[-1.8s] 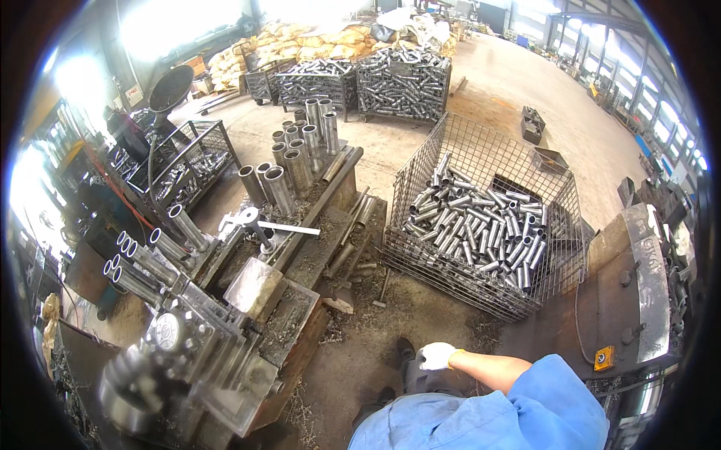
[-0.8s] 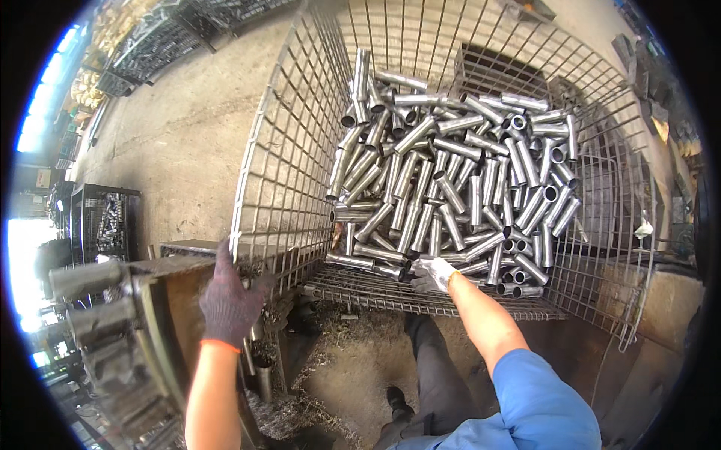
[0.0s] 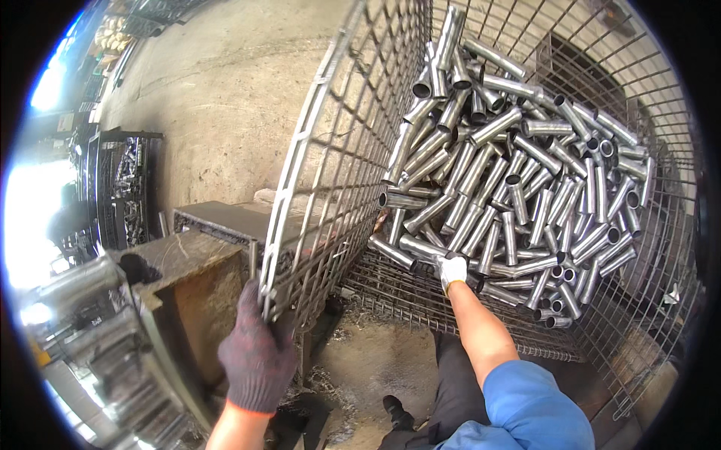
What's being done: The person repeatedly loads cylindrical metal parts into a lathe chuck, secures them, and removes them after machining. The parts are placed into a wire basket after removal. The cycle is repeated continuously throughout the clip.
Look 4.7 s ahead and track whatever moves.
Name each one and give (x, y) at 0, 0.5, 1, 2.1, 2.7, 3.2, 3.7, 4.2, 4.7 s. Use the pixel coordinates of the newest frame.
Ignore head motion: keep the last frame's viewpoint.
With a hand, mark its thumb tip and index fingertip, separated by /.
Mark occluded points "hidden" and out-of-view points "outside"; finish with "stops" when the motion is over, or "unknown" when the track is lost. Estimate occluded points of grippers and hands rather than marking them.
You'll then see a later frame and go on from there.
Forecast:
left hand: (283, 321)/(249, 284) outside/(383, 422) outside outside outside outside outside outside outside
right hand: (435, 258)/(443, 260) outside outside outside (200, 445)/(192, 438) outside outside outside/(211, 447) outside/(197, 448)

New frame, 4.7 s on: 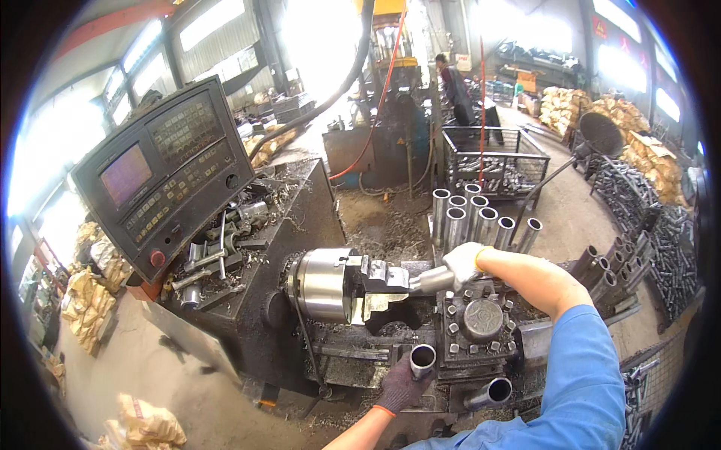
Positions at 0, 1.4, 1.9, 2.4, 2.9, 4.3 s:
steel tube: (489, 394) (506, 417) (409, 416) (358, 405) (365, 361) (398, 289)
steel tube: (434, 280) (488, 391) stops
split metal sleeve: hidden (410, 395) (409, 392) (400, 388) (377, 375) hidden
left hand: (433, 375)/(420, 354) (421, 418)/(406, 390) (383, 400)/(386, 387) (323, 379)/(360, 381) (337, 377)/(347, 340) (247, 408)/(260, 413)
right hand: (457, 288)/(460, 273) (487, 434)/(493, 407) (466, 405)/(476, 381) (402, 405)/(410, 391) (376, 403)/(387, 363) (414, 297)/(408, 271)

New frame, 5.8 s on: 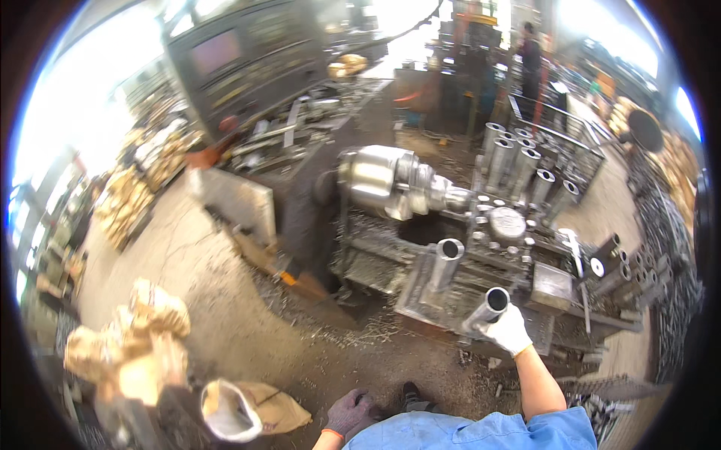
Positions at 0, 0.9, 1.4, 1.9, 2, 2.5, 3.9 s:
steel tube: (487, 310) outside hidden hidden hidden hidden hidden
left hand: (369, 399)/(364, 391) outside outside unknown
right hand: (477, 324)/(485, 307) outside outside unknown

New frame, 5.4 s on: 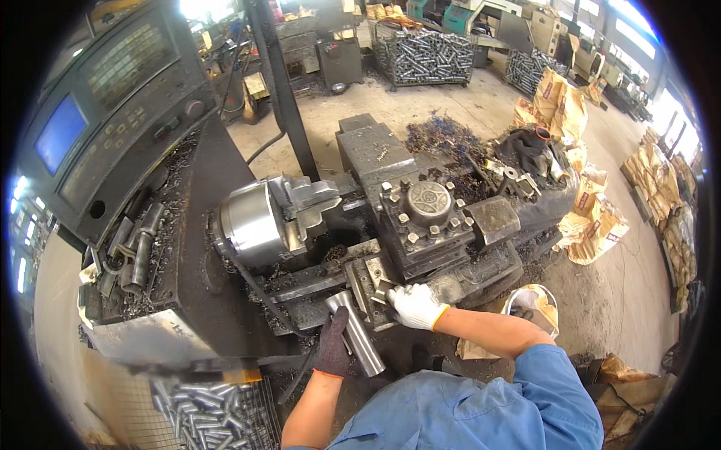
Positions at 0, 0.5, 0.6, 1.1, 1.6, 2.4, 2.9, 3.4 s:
steel tube: (356, 334) (332, 257) (333, 217) (345, 203) (329, 202) (342, 197) (342, 197) hidden
split metal sleeve: (384, 291) (355, 266) (353, 215) hidden hidden hidden hidden hidden
left hand: (340, 306)/(357, 308) (311, 286)/(310, 257) (302, 293)/(304, 270) (280, 385)/(288, 374) (241, 395)/(256, 399) (191, 171)/(153, 146) (346, 328)/(331, 316) outside
right hand: (389, 315)/(388, 294) (361, 295)/(350, 243) (376, 236)/(350, 193) (366, 217)/(354, 197) (349, 209)/(326, 186) (431, 311)/(421, 294) (413, 340)/(398, 329) outside

